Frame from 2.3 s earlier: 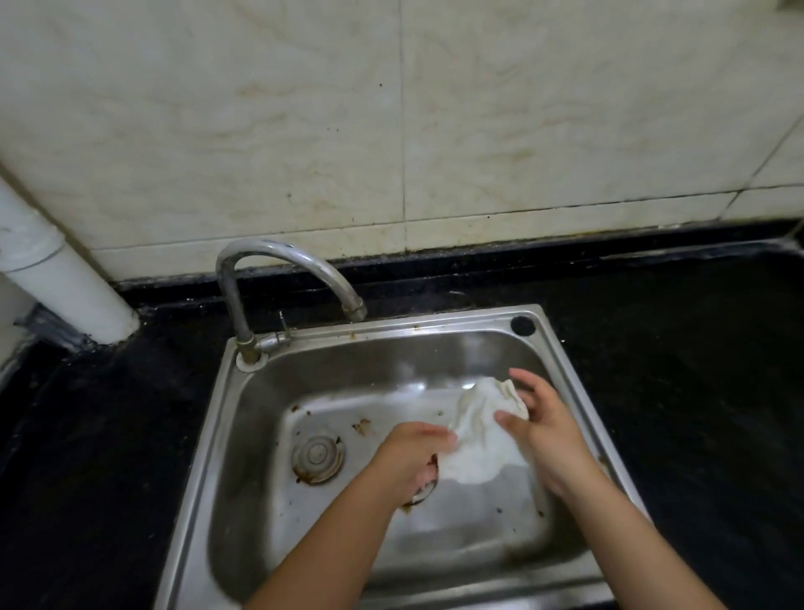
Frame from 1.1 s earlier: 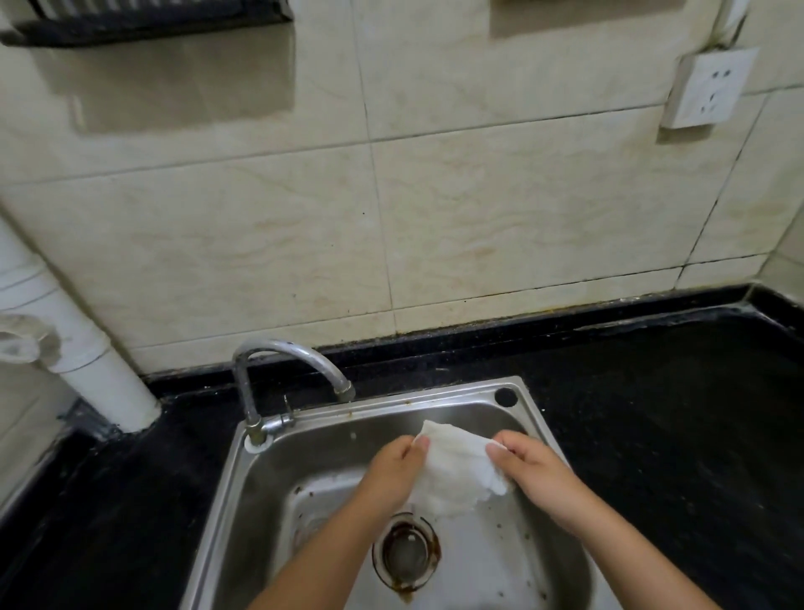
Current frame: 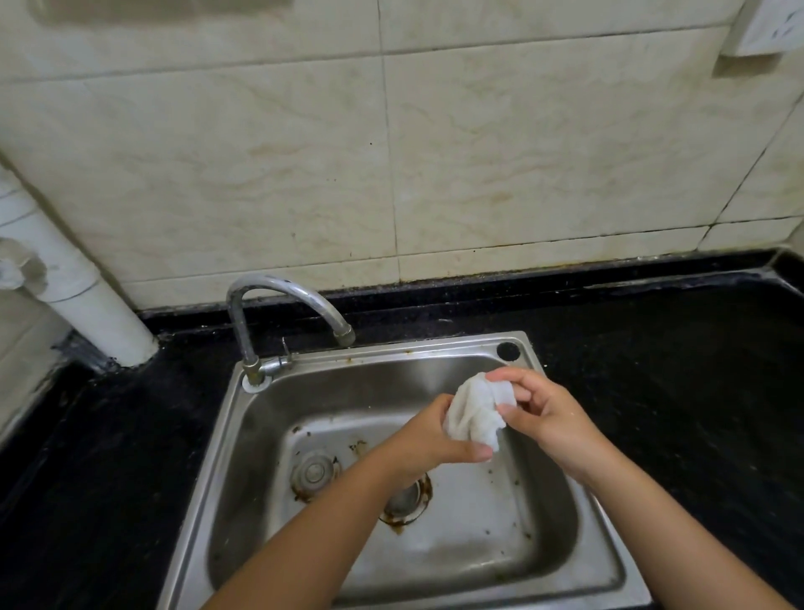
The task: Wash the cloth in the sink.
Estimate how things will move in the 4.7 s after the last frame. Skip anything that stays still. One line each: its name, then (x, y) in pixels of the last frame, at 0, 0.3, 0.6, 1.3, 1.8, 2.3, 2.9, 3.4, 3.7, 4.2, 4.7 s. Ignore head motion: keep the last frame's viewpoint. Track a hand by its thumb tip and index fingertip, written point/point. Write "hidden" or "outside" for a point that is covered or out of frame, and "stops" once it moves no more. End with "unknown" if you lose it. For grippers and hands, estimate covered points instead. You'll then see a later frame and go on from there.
white cloth: (479, 410) (463, 423) (449, 438) (454, 438) (470, 438) (460, 485) (463, 456) (467, 457) (462, 473) (452, 465) (439, 376)
left hand: (500, 457)/(489, 413) (457, 443)/(466, 422) (447, 473)/(460, 457) (431, 438)/(437, 417) (479, 471)/(466, 461) (410, 512)/(426, 479) (467, 472)/(467, 430) (468, 473)/(467, 451) (457, 483)/(451, 451) (445, 473)/(436, 445) (416, 398)/(417, 364)
right hand: (492, 406)/(481, 382) (485, 470)/(469, 387) (463, 475)/(452, 421) (463, 453)/(455, 434) (487, 441)/(483, 422) (453, 500)/(466, 510) (466, 477)/(462, 446) (482, 449)/(494, 451) (461, 487)/(469, 486) (457, 489)/(461, 480) (460, 379)/(461, 355)

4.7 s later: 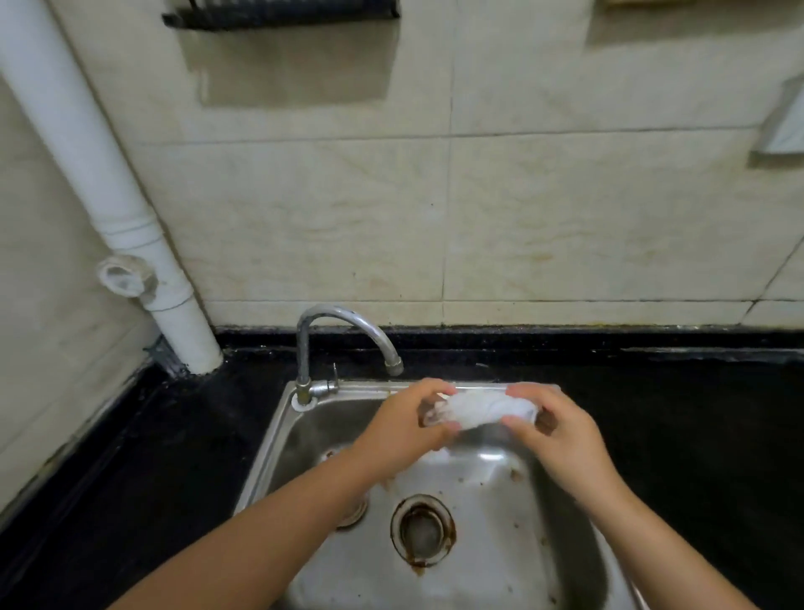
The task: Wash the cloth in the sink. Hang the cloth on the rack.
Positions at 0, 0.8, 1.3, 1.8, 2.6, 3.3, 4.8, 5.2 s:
white cloth: (481, 407) (382, 250) (352, 208) (340, 189) (366, 190) (363, 215) (345, 283) (365, 266)
left hand: (459, 425)/(462, 395) (352, 228)/(346, 214) (330, 219)/(332, 170) (309, 172)/(306, 190) (301, 181)/(288, 177) (323, 186)/(312, 201) (324, 229)/(315, 228) (333, 221)/(312, 222)
right hand: (499, 413)/(502, 391) (416, 246)/(408, 231) (365, 246)/(360, 215) (355, 210)/(347, 140) (419, 177)/(401, 194) (365, 226)/(360, 227) (358, 283)/(359, 267) (402, 222)/(381, 217)

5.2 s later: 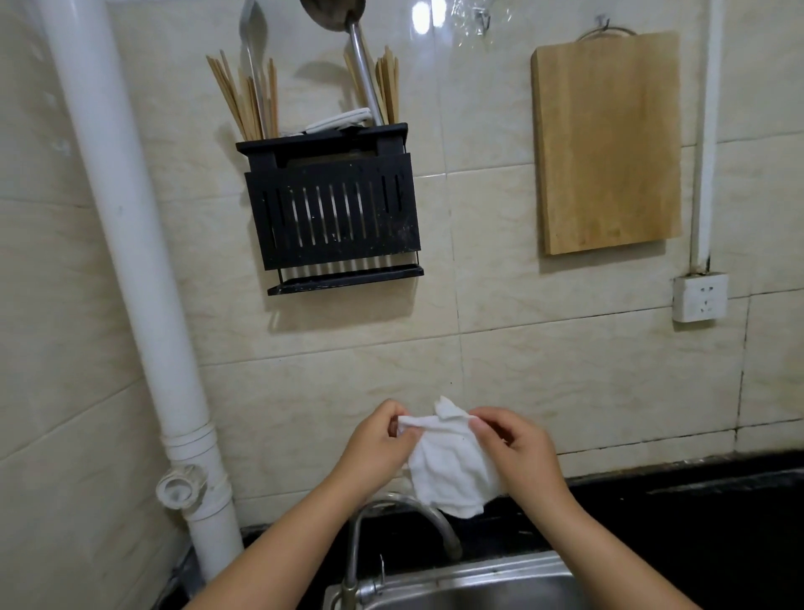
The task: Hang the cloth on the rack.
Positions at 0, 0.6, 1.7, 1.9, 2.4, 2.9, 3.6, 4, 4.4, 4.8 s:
white cloth: (450, 462) (449, 442) (458, 478) (511, 504) (489, 496) (456, 493) (412, 407) (429, 422) (438, 447) (387, 487)
left hand: (415, 427)/(408, 433) (426, 431)/(429, 415) (420, 414)/(415, 410) (435, 453)/(436, 443) (443, 473)/(452, 476) (425, 436)/(427, 447) (363, 383)/(355, 393) (398, 401)/(391, 396) (398, 413)/(401, 414) (375, 424)/(376, 422)
right hand: (470, 423)/(457, 423) (472, 394)/(458, 397) (477, 429)/(479, 444) (477, 429)/(470, 430) (494, 443)/(478, 433) (462, 453)/(480, 456) (415, 357)/(419, 372) (423, 371)/(425, 386) (434, 447)/(440, 426) (402, 519)/(408, 520)

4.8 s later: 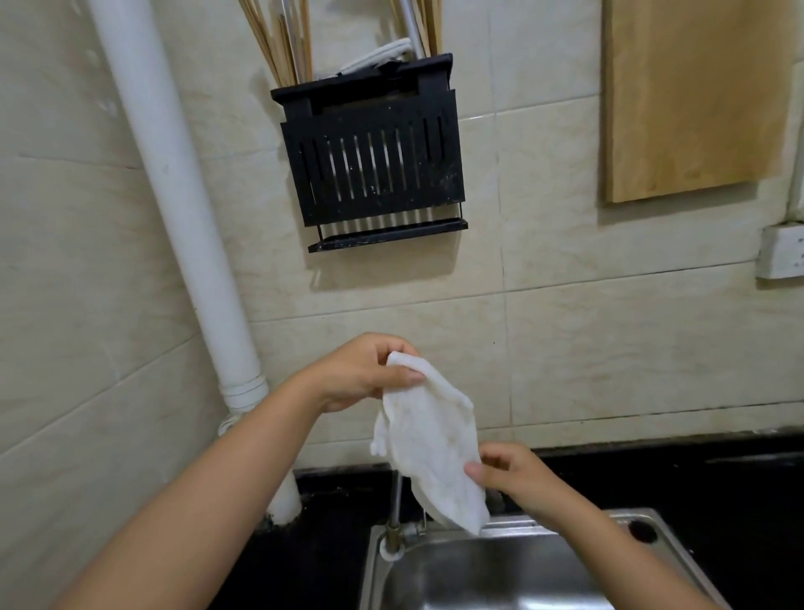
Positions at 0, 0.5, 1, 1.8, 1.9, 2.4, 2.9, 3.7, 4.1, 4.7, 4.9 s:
white cloth: (431, 440) (449, 448) (472, 405) (506, 400) (502, 417) (490, 438) (480, 491) (497, 541) (498, 534) (486, 526) (487, 471)
left hand: (419, 378)/(420, 376) (374, 401)/(379, 398) (395, 370)/(405, 378) (408, 372)/(421, 377) (407, 376)/(420, 381) (400, 389)/(419, 395) (412, 427)/(420, 436) (456, 472)/(460, 476) (502, 515)/(507, 504) (453, 497)/(468, 485) (446, 435)/(452, 419)
right hand: (445, 471)/(451, 473) (499, 436)/(510, 460) (535, 357)/(541, 378) (581, 365)/(568, 333) (582, 370)/(562, 347) (585, 413)/(561, 365) (556, 487)/(573, 461) (539, 504)/(547, 510) (510, 516)/(483, 514) (510, 527)/(494, 445) (513, 441)/(497, 437)

